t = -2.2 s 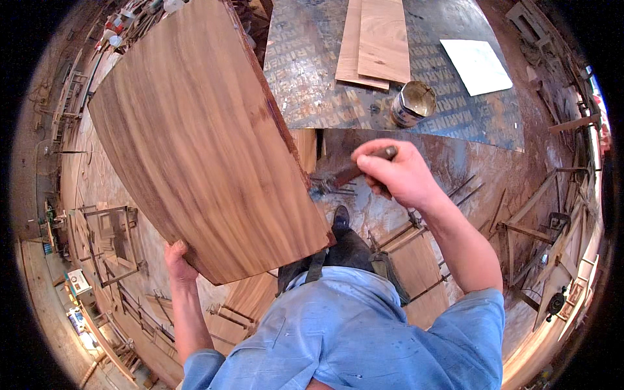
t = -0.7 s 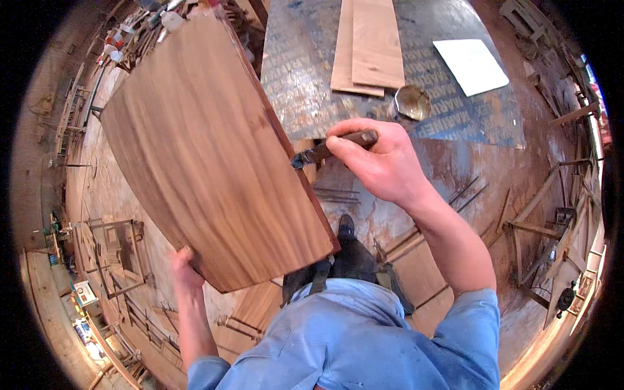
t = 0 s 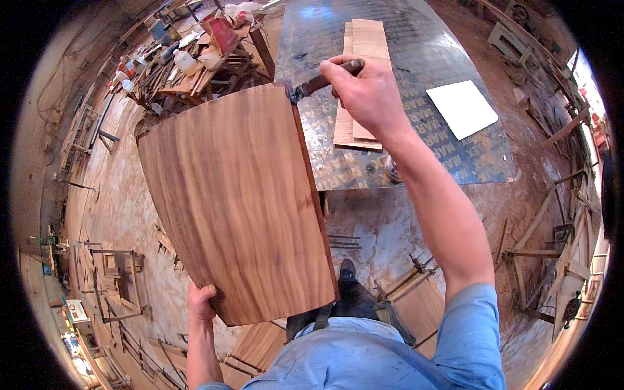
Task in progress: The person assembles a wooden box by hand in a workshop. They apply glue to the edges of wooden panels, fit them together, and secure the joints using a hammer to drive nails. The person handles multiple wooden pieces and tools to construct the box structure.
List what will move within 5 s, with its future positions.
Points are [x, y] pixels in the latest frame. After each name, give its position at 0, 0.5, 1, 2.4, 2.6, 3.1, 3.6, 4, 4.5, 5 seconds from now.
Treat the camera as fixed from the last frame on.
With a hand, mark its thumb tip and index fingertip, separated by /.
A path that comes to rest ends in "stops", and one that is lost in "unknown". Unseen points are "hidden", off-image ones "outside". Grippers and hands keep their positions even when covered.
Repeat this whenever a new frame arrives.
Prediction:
large wooden panel: [239, 200] [235, 197] [189, 153] [216, 208] [218, 195] [264, 192] [260, 191] [252, 198] [233, 206] [231, 215]
glue brush: [324, 80] [343, 148] [296, 220] [269, 98] [228, 42] [414, 40] [384, 76] [370, 115] [353, 216] [335, 183]
left hand: [214, 288]/[214, 266] [213, 279]/[214, 260] [182, 227]/[189, 211] [198, 301]/[197, 283] [216, 314]/[214, 301] [214, 292]/[218, 278] [206, 295]/[209, 274] [206, 296]/[208, 279] [194, 296]/[194, 280] [191, 303]/[192, 282]
right hand: [326, 66]/[328, 70] [353, 138]/[349, 136] [299, 219]/[306, 205] [255, 157]/[245, 121] [213, 113]/[211, 82] [454, 31]/[429, 29] [406, 68]/[397, 69] [382, 108]/[375, 109] [357, 218]/[355, 212] [337, 171]/[335, 176]

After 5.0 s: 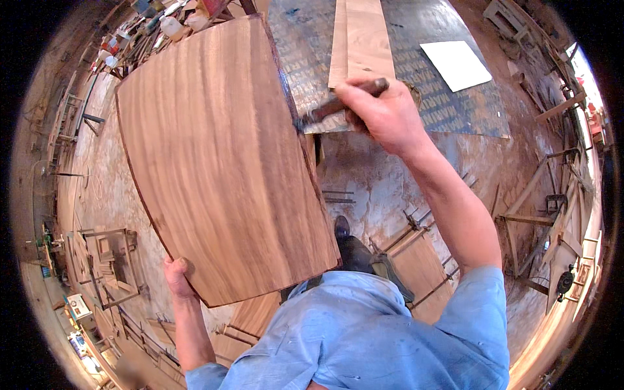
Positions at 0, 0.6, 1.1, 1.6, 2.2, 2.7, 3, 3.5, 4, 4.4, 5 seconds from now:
large wooden panel: [224, 161] [216, 168] [220, 168] [213, 169] [173, 133] [188, 156] [206, 162] [221, 152] [205, 165] [197, 171] [205, 171]
glue brush: [339, 104] [346, 215] [339, 183] [340, 209] [312, 103] hidden hidden hidden [333, 42] [272, 24] [281, 31]
left hand: [185, 260]/[185, 238] [178, 251]/[178, 258] [180, 254]/[179, 255] [176, 248]/[175, 253] [164, 239]/[162, 232] [175, 240]/[168, 223] [215, 255]/[194, 227] [174, 210]/[174, 191] [186, 257]/[186, 235] [184, 267]/[182, 244] [188, 268]/[187, 246]
right hand: [342, 90]/[338, 100] [347, 216]/[348, 209] [340, 169]/[339, 174] [339, 209]/[342, 205] [320, 92]/[313, 97] [262, 80]/[259, 83] [283, 102]/[279, 99] [297, 65]/[285, 68] [348, 28]/[339, 28] [294, 5]/[288, 10] [293, 13]/[291, 20]

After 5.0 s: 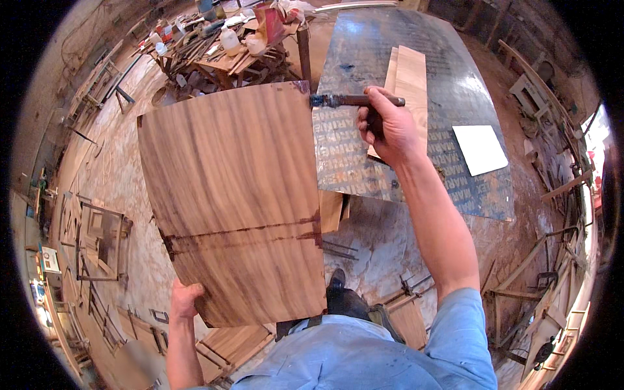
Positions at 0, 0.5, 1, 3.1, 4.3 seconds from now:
large wooden panel: [241, 200] [243, 203] [241, 202] [222, 202] [164, 243]
glue brush: [356, 100] [352, 93] [349, 156] [351, 264] [444, 165]
left hand: [202, 286]/[202, 264] [204, 285]/[203, 265] [205, 282]/[204, 263] [183, 262]/[186, 249] [157, 297]/[159, 291]
right hand: [372, 88]/[366, 92] [370, 82]/[363, 87] [363, 146]/[356, 147] [357, 256]/[353, 253] [489, 156]/[483, 158]

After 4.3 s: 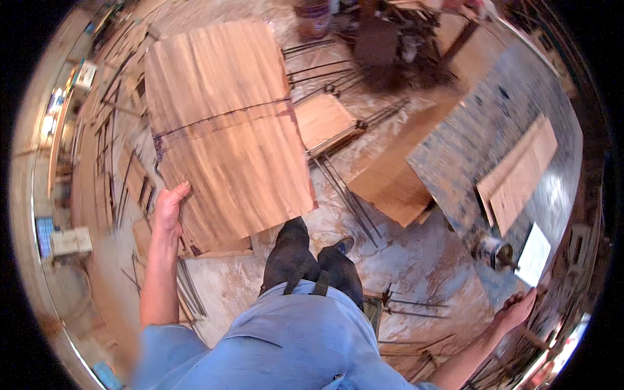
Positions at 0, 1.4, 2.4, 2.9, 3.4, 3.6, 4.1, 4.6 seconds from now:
large wooden panel: [229, 132] [160, 139] [161, 47] [149, 25] [144, 31] [144, 30] [152, 28] [156, 26]
left hand: [185, 184]/[190, 177] [158, 164]/[162, 162] [160, 76]/[156, 73] [149, 53]/[147, 51] [133, 43]/[133, 45] [135, 36]/[134, 38] [142, 32]/[141, 34] [146, 28]/[144, 32]
right hand: [532, 288]/[527, 284] [189, 139]/[179, 134] [158, 31]/[157, 30] [143, 10]/[148, 10] outside [194, 16]/[197, 19] [198, 24]/[200, 27] [200, 27]/[203, 30]

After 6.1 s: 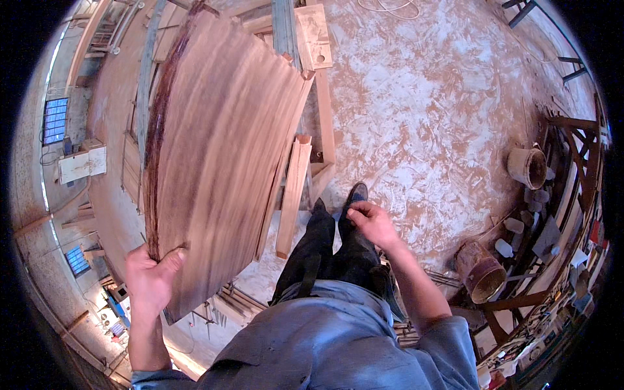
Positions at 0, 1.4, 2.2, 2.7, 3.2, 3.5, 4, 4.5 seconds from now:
large wooden panel: [222, 161] [224, 160] [209, 172] [200, 200] [198, 208] [199, 213] [201, 210] [204, 204]
grooved wooden rail: [281, 171] [283, 173] [277, 169] [265, 202] [269, 212] [269, 211] [272, 204] [273, 193]
left hand: [182, 250]/[179, 239] [194, 261]/[189, 253] [169, 232]/[165, 222] [156, 204]/[154, 187] [152, 199]/[149, 191] [155, 202]/[154, 203] [159, 209]/[154, 198] [163, 210]/[158, 197]
right hand: [351, 211]/[350, 210] [277, 218]/[278, 211] [269, 243]/[269, 227] [273, 254]/[267, 252] [266, 227]/[250, 215] [264, 225]/[246, 213] [259, 224]/[245, 214] [257, 223]/[244, 214]

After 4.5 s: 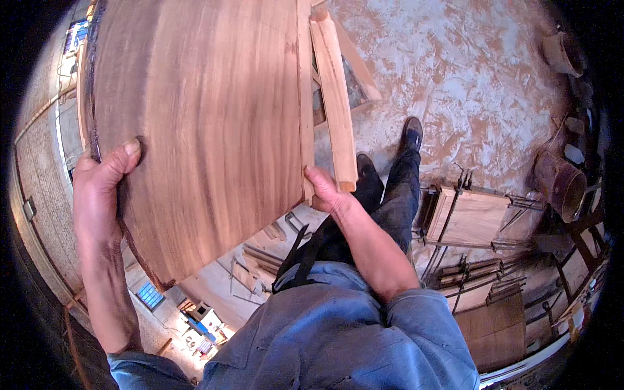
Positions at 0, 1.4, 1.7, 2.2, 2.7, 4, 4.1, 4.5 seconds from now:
large wooden panel: [200, 127] [221, 44] [213, 29] [184, 29] [181, 45] [154, 81] [157, 80] [171, 74]
grooved wooden rail: [306, 105] hidden hidden hidden [324, 40] hidden hidden hidden
grooved wooden rail: [335, 101] [335, 101] [335, 101] [335, 101] [347, 107] hidden hidden hidden
left hand: [134, 143]/[137, 139] [170, 158]/[169, 141] [172, 156]/[174, 143] [174, 157]/[173, 131] [180, 224]/[162, 167] [191, 194]/[135, 169] [190, 189]/[132, 168] [192, 175]/[140, 160]
right hand: [303, 165]/[286, 165] [388, 97]/[382, 105] [380, 65]/[379, 77] [383, 74]/[380, 76] [345, 70]/[366, 74] unknown

